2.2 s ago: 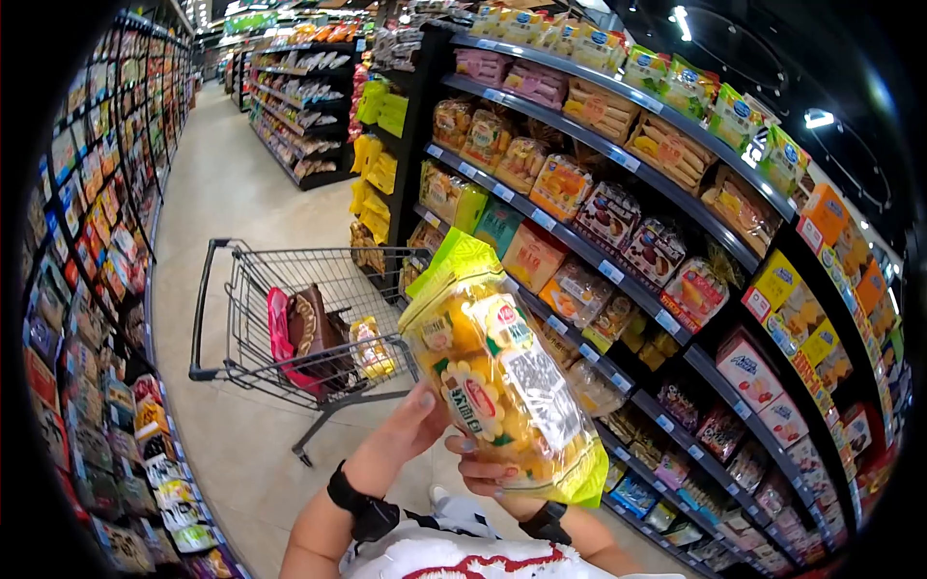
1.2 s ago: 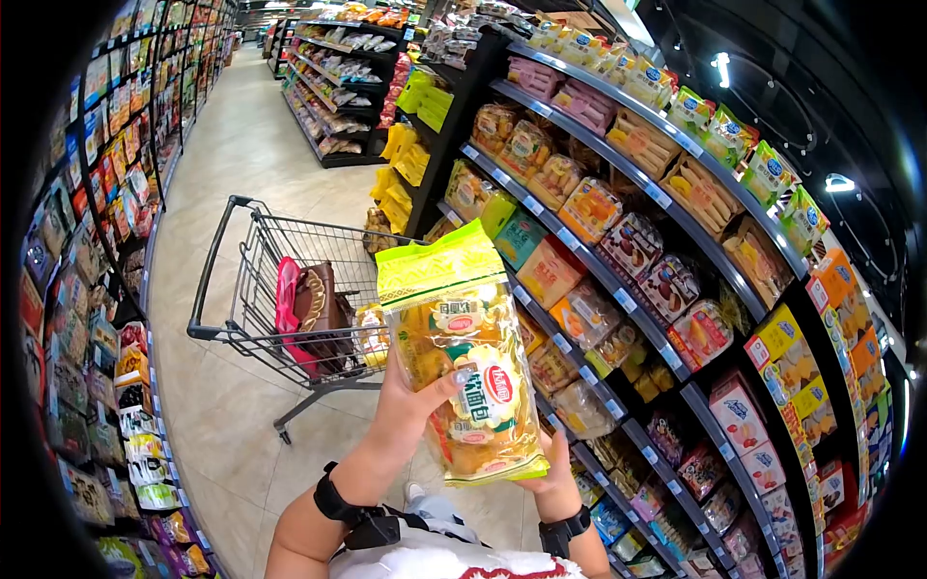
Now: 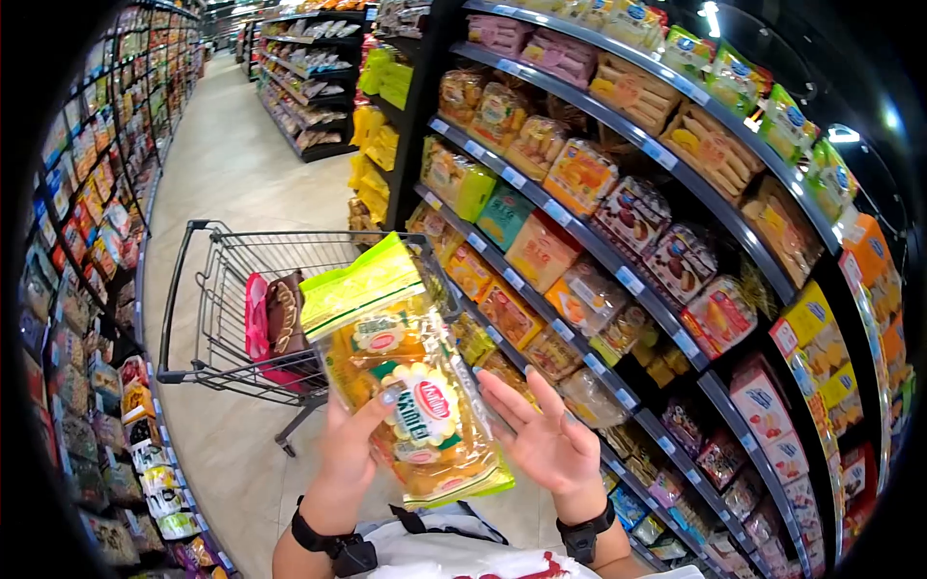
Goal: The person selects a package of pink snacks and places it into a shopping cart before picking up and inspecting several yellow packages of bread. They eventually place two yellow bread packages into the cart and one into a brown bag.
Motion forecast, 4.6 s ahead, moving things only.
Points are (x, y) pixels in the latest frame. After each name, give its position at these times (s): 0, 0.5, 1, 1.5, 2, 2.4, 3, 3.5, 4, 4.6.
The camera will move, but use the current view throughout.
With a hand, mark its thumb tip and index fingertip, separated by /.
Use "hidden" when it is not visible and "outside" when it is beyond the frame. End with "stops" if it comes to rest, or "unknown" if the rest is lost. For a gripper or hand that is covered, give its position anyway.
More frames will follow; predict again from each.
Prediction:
green-edged bread package: (408, 376) (449, 313) (441, 291) (401, 222) (383, 218) (394, 279) (398, 307) (403, 319) (397, 329) (397, 329)
left hand: (392, 397)/(373, 353) (468, 308)/(431, 278) (455, 269)/(425, 254) (393, 188)/(382, 189) (369, 183)/(365, 191) (372, 252)/(383, 264) (383, 303)/(384, 314) (392, 318)/(393, 325) (411, 324)/(412, 319) (555, 436)/(553, 434)
right hand: (566, 420)/(529, 372) (517, 370)/(511, 295) (495, 316)/(487, 268) (424, 221)/(426, 200) (397, 204)/(402, 191) (398, 256)/(401, 257) (396, 294)/(408, 296) (411, 318)/(421, 312) (475, 368)/(479, 358) (581, 465)/(582, 461)

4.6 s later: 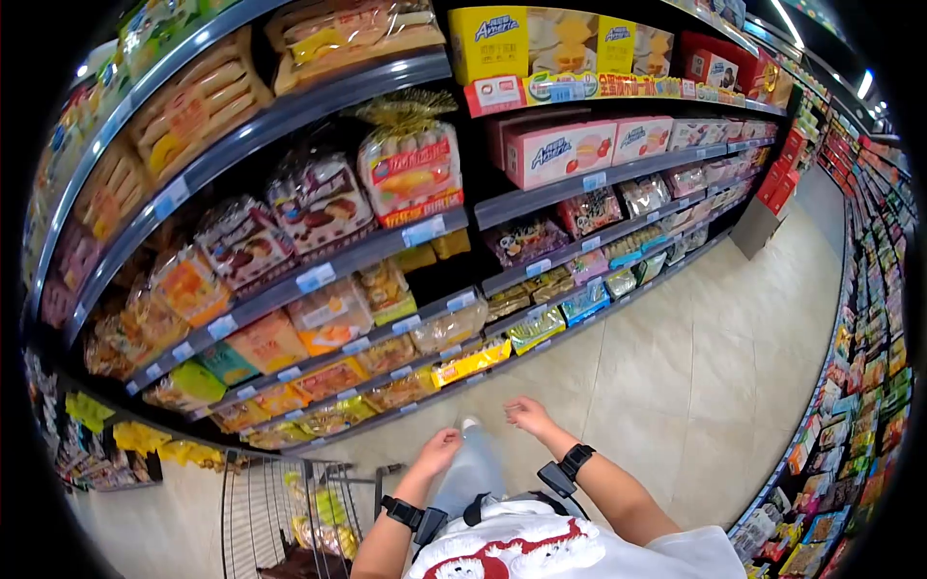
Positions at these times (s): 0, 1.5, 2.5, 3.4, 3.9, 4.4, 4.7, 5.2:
yellow bread package: hidden hidden (480, 281) (486, 393) (395, 535) (355, 571) (302, 541) (274, 515)
left hand: (460, 441)/(459, 434) (453, 239)/(447, 243) (453, 268)/(450, 269) (509, 413)/(471, 405) (396, 576)/(373, 564) outside (297, 574)/(305, 563) (269, 539)/(279, 538)
right hand: (508, 412)/(504, 405) (494, 253)/(491, 254) (493, 262)/(489, 261) (562, 396)/(537, 377) (401, 552)/(382, 530) outside/(331, 571) (279, 552)/(278, 535) (253, 514)/(259, 506)

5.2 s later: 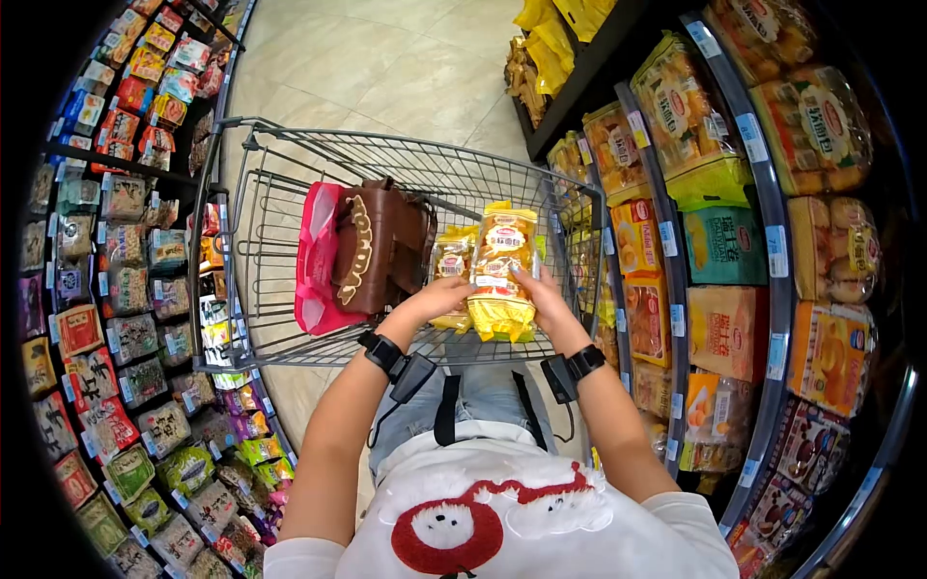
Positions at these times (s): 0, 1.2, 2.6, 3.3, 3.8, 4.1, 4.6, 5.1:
yellow bread package: (504, 271) (429, 282) (428, 254) stops
left hand: (474, 289)/(471, 288) (393, 311)/(402, 300) unknown
right hand: (517, 272)/(523, 261) (423, 286)/(443, 269) (583, 530)/(587, 524) (661, 519)/(663, 513) (675, 503)/(674, 496) (686, 525)/(687, 517) (685, 563)/(685, 556) (691, 538)/(691, 534)

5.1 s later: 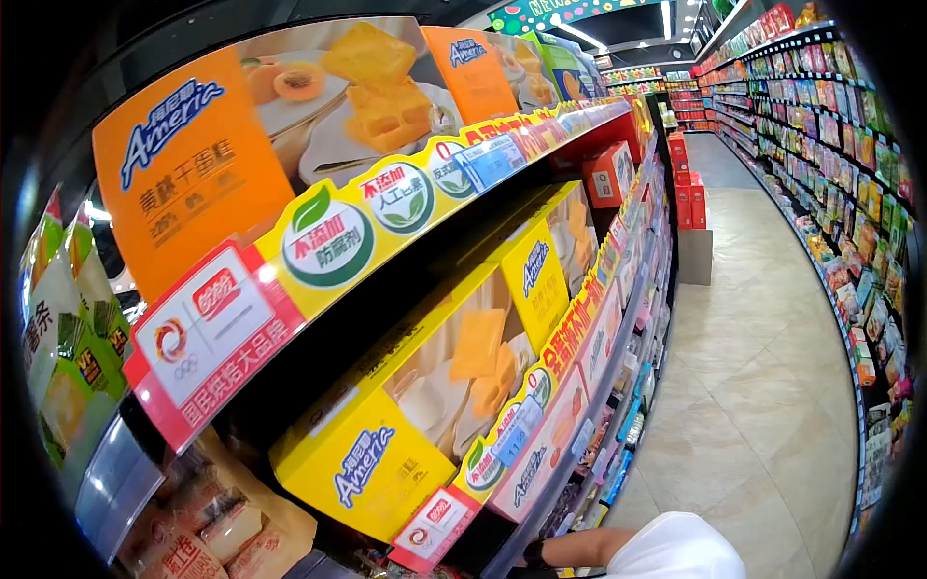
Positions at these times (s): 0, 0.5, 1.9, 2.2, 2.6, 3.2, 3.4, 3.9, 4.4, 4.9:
left hand: outside/(443, 573) outside outside unknown
right hand: (507, 569)/(505, 568) outside outside unknown

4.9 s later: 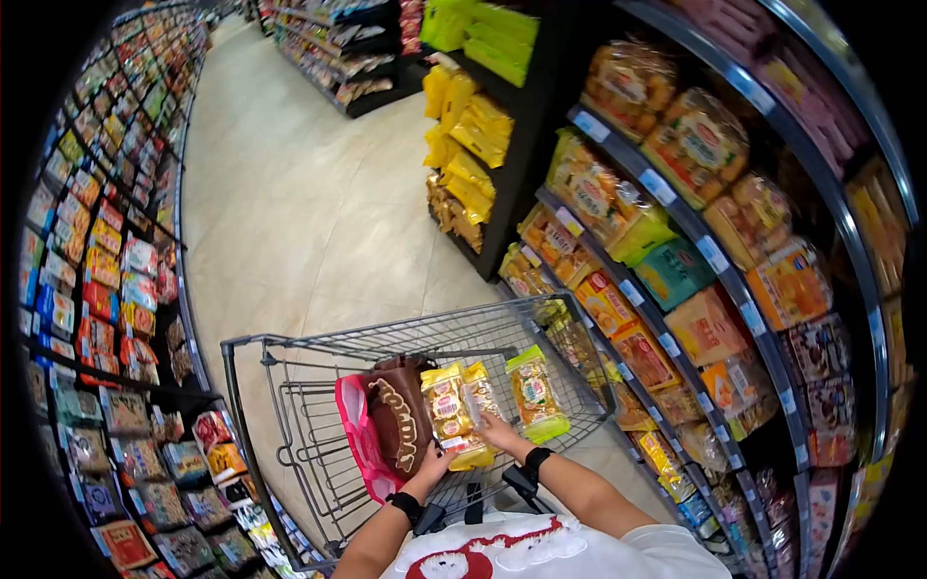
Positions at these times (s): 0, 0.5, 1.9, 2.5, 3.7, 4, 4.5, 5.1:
green-edged bread package: hidden hidden hidden hidden (766, 478) (767, 504) (778, 547) (721, 564)
left hand: (456, 452)/(443, 439) (507, 477)/(501, 464) (729, 455)/(720, 443) (724, 438)/(718, 412) (749, 493)/(746, 498) (754, 523)/(748, 531) (758, 576)/(754, 575) outside
right hand: (472, 430)/(475, 415) (585, 504)/(585, 492) (734, 481)/(733, 475) (765, 437)/(757, 428) (770, 490)/(763, 483) (771, 519)/(766, 504) (778, 567)/(780, 546) (742, 574)/(727, 567)

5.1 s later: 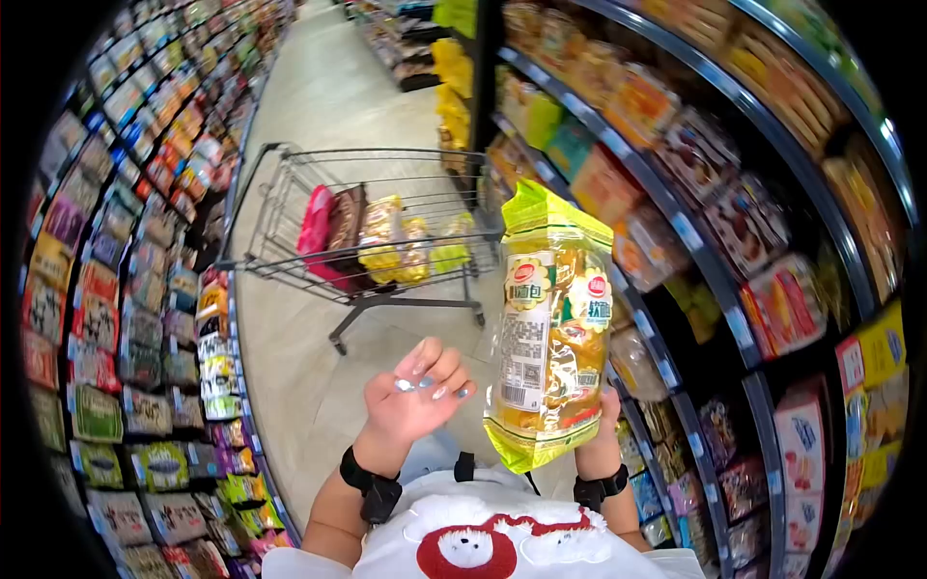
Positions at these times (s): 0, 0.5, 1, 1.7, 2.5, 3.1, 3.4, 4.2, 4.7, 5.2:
green-edged bread package: (550, 327) (396, 244) (442, 148) (460, 169) (446, 174) (447, 199) (453, 200) (453, 190) (450, 186) (452, 194)
left hand: (419, 382)/(431, 381) (282, 292)/(301, 297) (394, 192)/(388, 193) (457, 207)/(451, 200) (431, 200)/(441, 206) (431, 239)/(433, 249) (430, 229)/(433, 241) (429, 228)/(435, 239) (421, 260)/(419, 269) (411, 243)/(403, 251)
right hand: (609, 397)/(578, 369) (464, 288)/(438, 279) (484, 175)/(469, 177) (485, 191)/(485, 194) (472, 196)/(471, 204) (461, 207)/(464, 212) (472, 222)/(478, 227) (467, 217)/(476, 208) (458, 224)/(465, 208) (463, 239)/(468, 234)

